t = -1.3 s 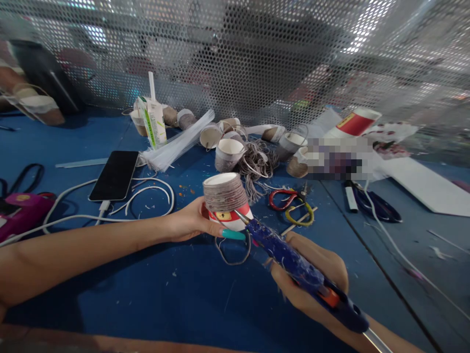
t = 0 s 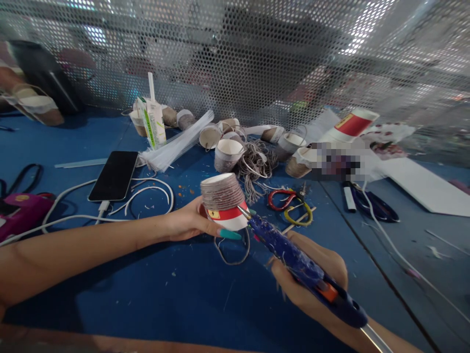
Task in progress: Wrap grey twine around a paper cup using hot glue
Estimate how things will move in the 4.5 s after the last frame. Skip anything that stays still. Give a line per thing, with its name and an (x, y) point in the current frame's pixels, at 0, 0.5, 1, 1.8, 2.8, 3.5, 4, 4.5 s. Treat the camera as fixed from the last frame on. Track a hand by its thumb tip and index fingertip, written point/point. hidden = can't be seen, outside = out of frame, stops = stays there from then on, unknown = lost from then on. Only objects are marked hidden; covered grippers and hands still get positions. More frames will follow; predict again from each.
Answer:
red and white paper cup wrapped in twine: (224, 201) (223, 201) (223, 201) (226, 202) (224, 199) (217, 188) stops
blue hot glue gun: (303, 268) (304, 265) (304, 266) (296, 271) (303, 265) (279, 215) (311, 242) (311, 242)
grey twine strand: (234, 262) (234, 262) (234, 262) (233, 262) (233, 262) (233, 263) (231, 264) (234, 223)
left hand: (228, 237)/(237, 208) (225, 237)/(237, 208) (224, 235)/(239, 202) (231, 236)/(240, 212) (227, 230)/(237, 206) (225, 214)/(230, 194) stops
right hand: (278, 248)/(290, 270) (280, 246)/(291, 268) (278, 249)/(293, 272) (273, 253)/(292, 276) (284, 251)/(300, 275) (286, 225)/(289, 214) (233, 223)/(249, 213) (231, 229)/(251, 221)

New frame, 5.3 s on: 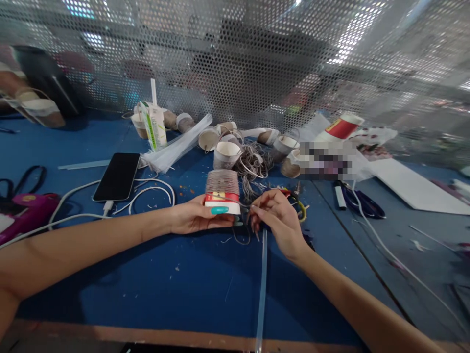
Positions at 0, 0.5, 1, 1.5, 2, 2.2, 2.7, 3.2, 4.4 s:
red and white paper cup wrapped in twine: (222, 192) (223, 192) (229, 177) (230, 178) (227, 177) (228, 178) (235, 194) (239, 210) (226, 196)
left hand: (218, 214)/(232, 201) (224, 218)/(234, 204) (233, 217)/(224, 204) (220, 195)/(225, 171) (220, 198)/(210, 162) (220, 198)/(216, 165) (218, 201)/(227, 178) (229, 238)/(231, 188) (213, 213)/(221, 176)
right hand: (251, 205)/(262, 204) (243, 214)/(247, 207) (245, 212)/(256, 205) (253, 209)/(265, 200) (265, 209)/(277, 197) (267, 208)/(282, 196) (248, 209)/(273, 180) (239, 214)/(256, 182) (266, 226)/(266, 228)

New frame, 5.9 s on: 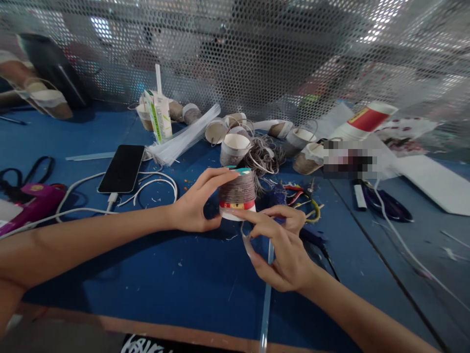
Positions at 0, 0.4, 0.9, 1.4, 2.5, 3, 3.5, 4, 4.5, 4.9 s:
red and white paper cup wrapped in twine: (238, 195) (236, 194) (238, 206) (233, 195) (235, 195) (235, 193) (235, 193) (232, 189) (232, 187) (230, 183)
left hand: (221, 211)/(241, 172) (219, 210)/(237, 169) (226, 235)/(233, 184) (222, 217)/(234, 173) (223, 216)/(230, 172) (224, 216)/(229, 171) (223, 217)/(229, 170) (221, 217)/(224, 167) (220, 215)/(221, 166) (221, 215)/(219, 163)
right hand: (253, 239)/(254, 242) (245, 229)/(267, 247) (243, 222)/(272, 229) (279, 247)/(275, 245) (269, 249)/(266, 244) (272, 247)/(268, 255) (273, 235)/(272, 249) unknown

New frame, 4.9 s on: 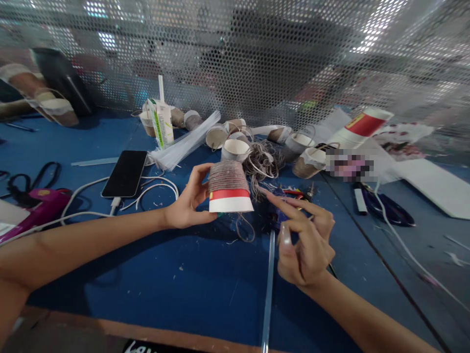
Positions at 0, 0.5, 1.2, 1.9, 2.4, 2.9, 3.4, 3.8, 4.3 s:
red and white paper cup wrapped in twine: (230, 187) (240, 217) (231, 201) (233, 200) (235, 212) (232, 196) (212, 182) (225, 183) (226, 191)
blue hot glue gun: (278, 209) (278, 209) (278, 209) (278, 209) (278, 209) (289, 225) (296, 204) (347, 195) hidden
grey twine strand: (245, 229) (245, 233) (245, 238) (237, 233) (251, 248) (259, 220) (239, 236) (240, 232) (240, 231)
left hand: (221, 219)/(218, 168) (228, 238)/(242, 187) (234, 221)/(237, 175) (233, 225)/(232, 178) (228, 241)/(239, 182) (232, 219)/(228, 177) (219, 212)/(189, 160) (228, 202)/(213, 164) (223, 206)/(226, 172)
right hand: (277, 226)/(271, 233) (243, 227)/(270, 230) (240, 247)/(265, 261) (242, 231)/(255, 251) (241, 231)/(268, 223) (294, 239)/(303, 222) (319, 217)/(317, 214) (321, 203)/(322, 222) unknown

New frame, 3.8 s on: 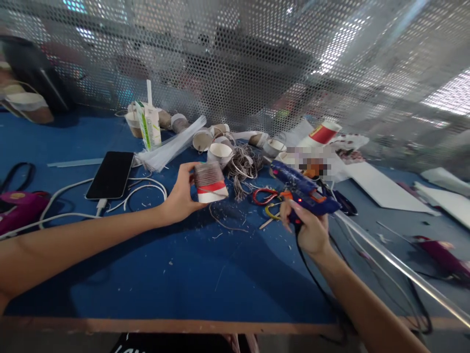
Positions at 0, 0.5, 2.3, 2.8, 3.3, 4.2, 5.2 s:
red and white paper cup wrapped in twine: (211, 182) (211, 190) (213, 197) (214, 199) (215, 200) (212, 193) (212, 191)
blue hot glue gun: (304, 190) hidden (257, 242) (252, 245) (253, 246) (263, 242) (268, 227)
left hand: (213, 200)/(200, 165) (208, 204)/(211, 173) (219, 214)/(222, 180) (215, 211)/(219, 183) (213, 208)/(220, 184) (220, 210)/(215, 174) (217, 209)/(211, 171)

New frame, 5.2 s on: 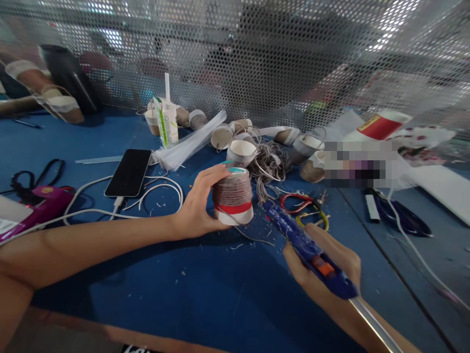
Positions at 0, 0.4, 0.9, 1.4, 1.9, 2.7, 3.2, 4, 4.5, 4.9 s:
red and white paper cup wrapped in twine: (233, 197) (230, 193) (228, 189) (227, 189) (231, 198) (231, 205) (232, 206) (239, 207) (238, 205) (241, 208)
blue hot glue gun: (308, 250) (300, 214) (295, 224) stops
grey twine strand: (251, 238) (249, 238) (239, 225) (262, 202) (268, 207) (253, 218) (263, 219) (261, 220) (266, 219) (274, 220)
left hand: (238, 218)/(234, 173) (236, 212)/(231, 167) (234, 210)/(223, 164) (230, 209)/(227, 168) (229, 215)/(233, 176) (241, 226)/(243, 184) (240, 226)/(242, 185) (239, 230)/(242, 181) (240, 229)/(237, 179) (240, 237)/(235, 183)
right hand: (289, 239)/(307, 261) (292, 224)/(315, 221) (244, 230)/(276, 221) (271, 204)/(300, 207) (294, 229)/(309, 218) (265, 227)/(270, 250) (256, 246)/(259, 265) (291, 233)/(284, 263) (308, 211)/(309, 238) (308, 200)/(310, 222)

